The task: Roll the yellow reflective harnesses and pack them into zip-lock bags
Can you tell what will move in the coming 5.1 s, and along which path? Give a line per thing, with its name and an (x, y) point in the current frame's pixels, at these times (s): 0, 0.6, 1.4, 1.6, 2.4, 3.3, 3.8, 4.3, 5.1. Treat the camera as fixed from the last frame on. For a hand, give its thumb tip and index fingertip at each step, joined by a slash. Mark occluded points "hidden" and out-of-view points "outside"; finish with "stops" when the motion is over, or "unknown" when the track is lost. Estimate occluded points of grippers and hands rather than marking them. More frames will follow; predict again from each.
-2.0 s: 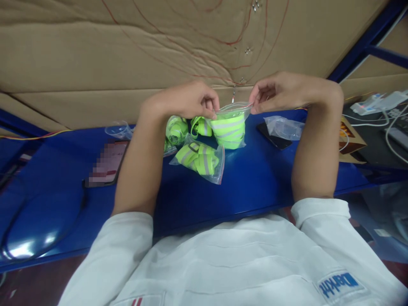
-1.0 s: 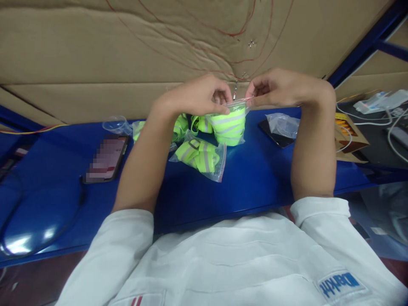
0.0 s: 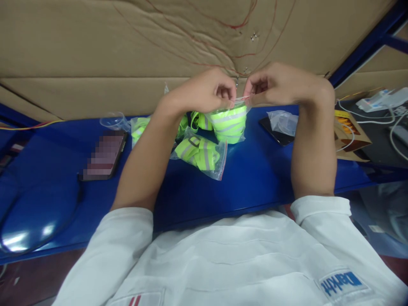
zip-lock bag with rolled yellow harness: (229, 122) (229, 122) (231, 121) (233, 121) (231, 120) (242, 117) stops
yellow reflective harness with black buckle: (202, 121) (202, 121) (202, 121) (202, 121) (202, 121) (212, 115) (211, 108) (209, 99) (235, 35)
empty clear zip-lock bag: (282, 122) (282, 122) (282, 122) (282, 122) (282, 122) (282, 122) (286, 115) (277, 108) (278, 109)
left hand: (236, 108)/(235, 107) (240, 106)/(236, 106) (222, 106)/(220, 103) (223, 106)/(223, 104) (228, 100)/(229, 101) (208, 118)/(212, 98) unknown
right hand: (250, 105)/(246, 103) (240, 105)/(241, 103) (242, 104)/(240, 103) (240, 107)/(237, 104) (234, 102)/(235, 102) (278, 94)/(278, 90) (279, 104)/(280, 105) (271, 92)/(269, 90) (261, 49)/(265, 12)

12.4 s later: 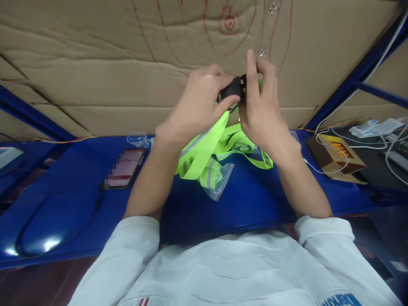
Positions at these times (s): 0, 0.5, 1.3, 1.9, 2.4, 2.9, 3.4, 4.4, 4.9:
yellow reflective harness with black buckle: (217, 132) (222, 108) (230, 115) (237, 103) (233, 106) (222, 115) (231, 109) (222, 121) (253, 97)
left hand: (241, 100)/(237, 97) (238, 87)/(232, 67) (252, 105)/(251, 78) (256, 57)/(264, 53) (244, 73)/(238, 80) (244, 109)/(245, 82) (250, 126)/(251, 102) (242, 125)/(240, 111) (253, 139)/(254, 128)
right hand: (247, 105)/(244, 56) (234, 120)/(232, 65) (250, 62)/(248, 79) (272, 29)/(251, 49) (251, 50)/(231, 66) (240, 78)/(243, 42) (247, 73)/(249, 91) (220, 106)/(213, 84) (272, 46)/(289, 91)

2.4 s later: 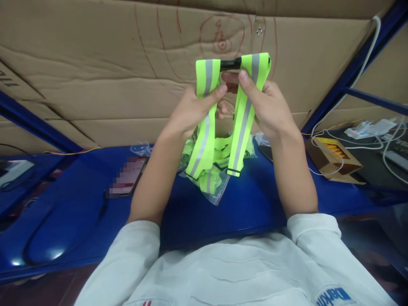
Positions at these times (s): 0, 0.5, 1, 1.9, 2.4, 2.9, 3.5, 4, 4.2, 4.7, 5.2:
yellow reflective harness with black buckle: (226, 115) (217, 123) (225, 118) (217, 129) (243, 107) (229, 121) (231, 119) (236, 114) (232, 122) (235, 115) (236, 102)
left hand: (234, 87)/(230, 92) (237, 117)/(237, 94) (243, 132)/(243, 111) (236, 132)/(233, 119) (246, 144)/(247, 134) (245, 144)/(249, 133) (241, 144)/(246, 138) (245, 147)/(248, 136) (242, 159)/(250, 145) (242, 138)/(249, 139) (247, 119)/(247, 121)
right hand: (237, 70)/(222, 82) (230, 92)/(232, 62) (235, 88)/(240, 102) (214, 116)/(208, 97) (254, 66)/(275, 101) (226, 85)/(224, 109) (227, 100)/(223, 110) (238, 85)/(234, 84) (228, 94)/(230, 92) (257, 60)/(251, 68) (244, 73)/(245, 57)

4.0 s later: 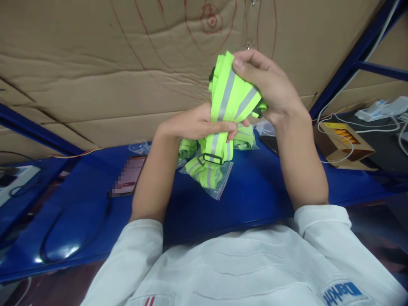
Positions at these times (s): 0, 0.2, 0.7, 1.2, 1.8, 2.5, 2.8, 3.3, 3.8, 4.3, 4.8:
yellow reflective harness with black buckle: (229, 102) (226, 112) (227, 103) (227, 87) (236, 90) (228, 111) (232, 101) (222, 108) (226, 98) (228, 103) (226, 103)
left hand: (241, 139)/(246, 126) (239, 153)/(247, 137) (235, 129)/(246, 130) (241, 106)/(243, 109) (246, 141)/(252, 129) (242, 146)/(248, 132) (237, 110)/(242, 116) (230, 115)/(231, 102) (209, 36)/(228, 15) (213, 48)/(230, 48) (206, 45)/(226, 30)
right hand: (228, 67)/(227, 67) (218, 79)/(222, 77) (248, 30)/(241, 42) (231, 49)/(233, 28) (240, 79)/(238, 58) (220, 98)/(211, 81) (227, 78)/(224, 69) (213, 103)/(208, 78) (226, 82)/(216, 53) (223, 79)/(220, 69) (221, 85)/(215, 49)

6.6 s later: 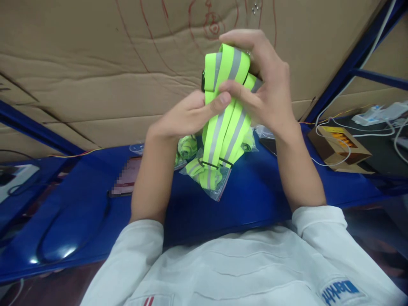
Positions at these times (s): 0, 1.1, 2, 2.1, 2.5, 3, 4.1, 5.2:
yellow reflective harness with black buckle: (226, 102) (229, 103) (229, 124) (227, 123) (219, 121) (232, 103) (243, 99) (220, 113)
left hand: (228, 94)/(234, 110) (241, 114)/(242, 100) (244, 141)/(247, 145) (244, 139)/(243, 141) (234, 136)/(237, 134) (241, 129)/(243, 118) (234, 144)/(237, 128) (238, 119)/(238, 105)
right hand: (224, 76)/(217, 48) (228, 63)/(222, 55) (218, 83)/(234, 110) unknown

